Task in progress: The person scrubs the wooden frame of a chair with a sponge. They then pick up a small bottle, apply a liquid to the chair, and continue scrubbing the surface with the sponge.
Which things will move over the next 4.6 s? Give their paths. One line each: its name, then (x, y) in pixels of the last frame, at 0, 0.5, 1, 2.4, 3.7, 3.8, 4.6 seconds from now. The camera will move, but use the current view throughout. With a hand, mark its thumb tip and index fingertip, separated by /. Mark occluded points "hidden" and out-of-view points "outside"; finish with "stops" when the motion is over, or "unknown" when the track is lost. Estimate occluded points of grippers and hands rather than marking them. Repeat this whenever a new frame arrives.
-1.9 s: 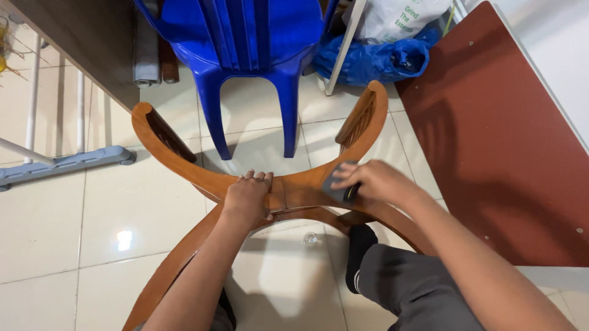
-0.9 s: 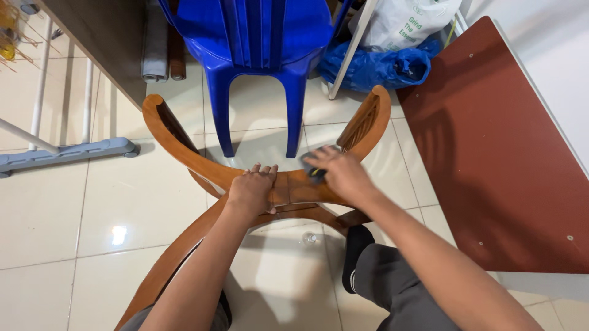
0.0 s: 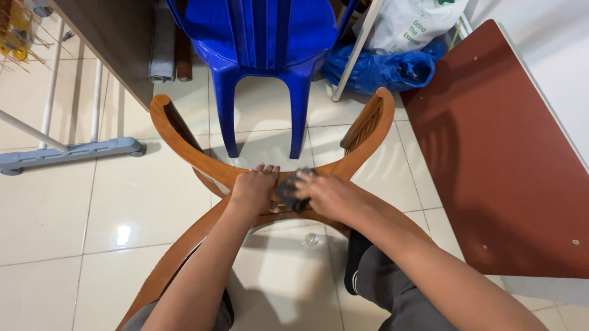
dark grey sponge with yellow trim: (294, 190) (329, 167) (337, 192) (314, 197) (327, 176) (315, 174) (333, 169)
curved wooden chair: (284, 187) (293, 186) (295, 187) stops
left hand: (274, 213)/(276, 167) (276, 213)/(277, 166) (279, 212)/(278, 166) (276, 212)/(270, 166) (243, 218)/(263, 188) (243, 215)/(263, 187) (243, 205)/(256, 178)
right hand: (323, 193)/(293, 192) (349, 173)/(322, 163) (357, 194)/(330, 195) (338, 203)/(308, 204) (343, 180)/(316, 164) (332, 178)/(304, 163) (351, 172)/(325, 160)

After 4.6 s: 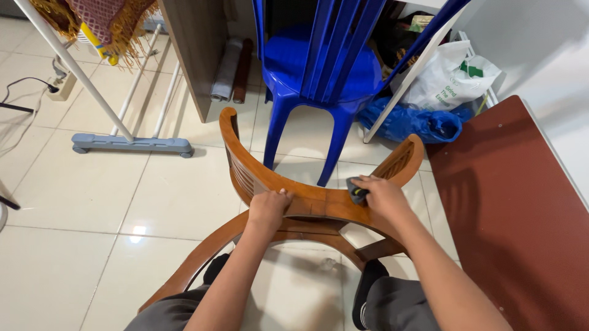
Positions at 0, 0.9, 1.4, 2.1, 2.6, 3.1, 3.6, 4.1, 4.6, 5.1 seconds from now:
dark grey sponge with yellow trim: (358, 189) (360, 186) (341, 220) (323, 219) (328, 192) (326, 204) (324, 200) (314, 197) (351, 192) (318, 193)
curved wooden chair: (321, 202) (323, 203) (323, 201) (325, 204) (319, 204) (318, 200) (316, 198) (309, 195) (318, 193) (314, 199)
left hand: (275, 206)/(290, 185) (270, 217)/(294, 191) (273, 218)/(292, 195) (289, 222)/(290, 196) (296, 209)/(294, 182) (295, 222)/(302, 179) (290, 220)/(299, 179) (281, 219)/(290, 176) (286, 220)/(292, 175) (287, 221)/(292, 176)
right hand: (374, 195)/(352, 181) (379, 195)/(356, 177) (370, 227)/(344, 225) (357, 227)/(333, 228) (355, 200)/(332, 191) (365, 223)/(332, 200) (368, 216)/(329, 194) (354, 209)/(320, 188) (377, 198)/(357, 183) (336, 199)/(322, 180)

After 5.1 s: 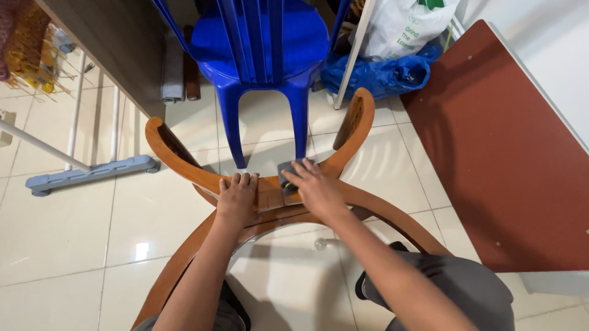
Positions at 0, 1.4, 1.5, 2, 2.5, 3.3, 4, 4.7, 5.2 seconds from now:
dark grey sponge with yellow trim: (293, 177) (339, 199) (365, 206) (397, 230) (307, 183) (291, 182) stops
small clear spray bottle: (320, 244) (320, 244) (320, 244) (320, 244) (320, 244) (320, 244) (336, 239) (480, 307) (499, 302)
left hand: (258, 219)/(253, 171) (289, 212)/(291, 171) (301, 216)/(307, 177) (333, 237)/(344, 205) (292, 248)/(292, 248) (323, 252)/(316, 228) (338, 242)/(330, 232) (469, 298)/(467, 284) (498, 307)/(494, 302)
right hand: (303, 184)/(283, 168) (352, 216)/(331, 196) (375, 217)/(358, 199) (408, 245)/(391, 226) (318, 197)/(304, 179) (345, 259)/(340, 253) (335, 260)/(349, 230) (464, 308)/(504, 255) (504, 306)/(524, 275)

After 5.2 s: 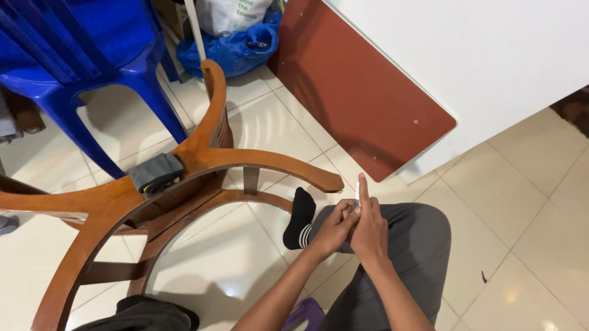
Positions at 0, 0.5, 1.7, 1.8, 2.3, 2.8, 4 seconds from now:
small clear spray bottle: (356, 206) (353, 207) (278, 192) (266, 189) (240, 158) (242, 177) (216, 256)
left hand: (358, 210)/(361, 209) (355, 210)/(356, 208) (284, 194)/(287, 189) (273, 194)/(276, 189) (248, 165)/(255, 162) (249, 182)/(254, 177) (223, 263)/(215, 252)
right hand: (359, 207)/(362, 176) (346, 207)/(353, 181) (270, 196)/(272, 164) (260, 196)/(260, 163) (246, 162)/(240, 128) (247, 188)/(245, 149) (149, 201)/(131, 170)

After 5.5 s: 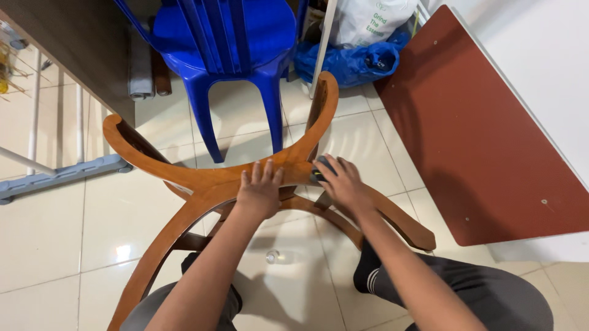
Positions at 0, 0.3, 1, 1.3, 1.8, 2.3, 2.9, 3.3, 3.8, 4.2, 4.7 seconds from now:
dark grey sponge with yellow trim: (324, 170) (337, 181) (364, 181) (362, 197) (373, 211) (397, 218) (419, 225) (415, 233) (411, 234) (397, 226) (397, 224)
left hand: (279, 202)/(280, 166) (287, 203)/(296, 171) (316, 220)/(324, 189) (321, 222)/(328, 187) (327, 220)/(336, 186) (333, 220)/(351, 195) (332, 216)/(350, 194) (334, 216)/(352, 193) (332, 216)/(351, 194) (335, 218)/(352, 193) (335, 221)/(352, 194)
right hand: (323, 181)/(316, 160) (343, 196)/(330, 174) (363, 195)/(362, 170) (371, 214)/(355, 189) (379, 224)/(365, 202) (404, 239)/(393, 215) (424, 245)/(417, 217) (425, 254)/(412, 227) (420, 253)/(407, 227) (403, 247)/(390, 223) (401, 244)/(391, 218)

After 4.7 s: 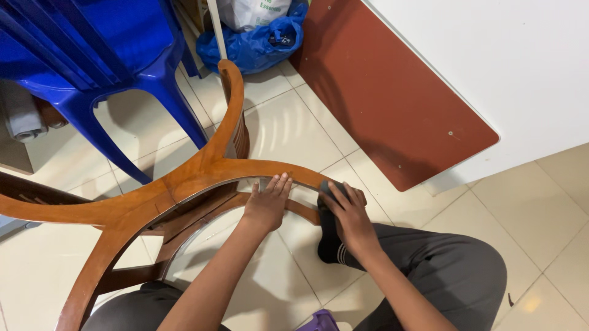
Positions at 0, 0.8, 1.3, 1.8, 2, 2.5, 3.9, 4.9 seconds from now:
dark grey sponge with yellow trim: (332, 195) (349, 187) (350, 187) (349, 194) (335, 185) (346, 181) (323, 195) (334, 182)
right hand: (341, 212)/(324, 192) (357, 201)/(345, 177) (357, 205)/(345, 182) (359, 210)/(345, 187) (345, 197)/(332, 174) (356, 194)/(343, 171) (333, 212)/(314, 193) (345, 197)/(329, 173)

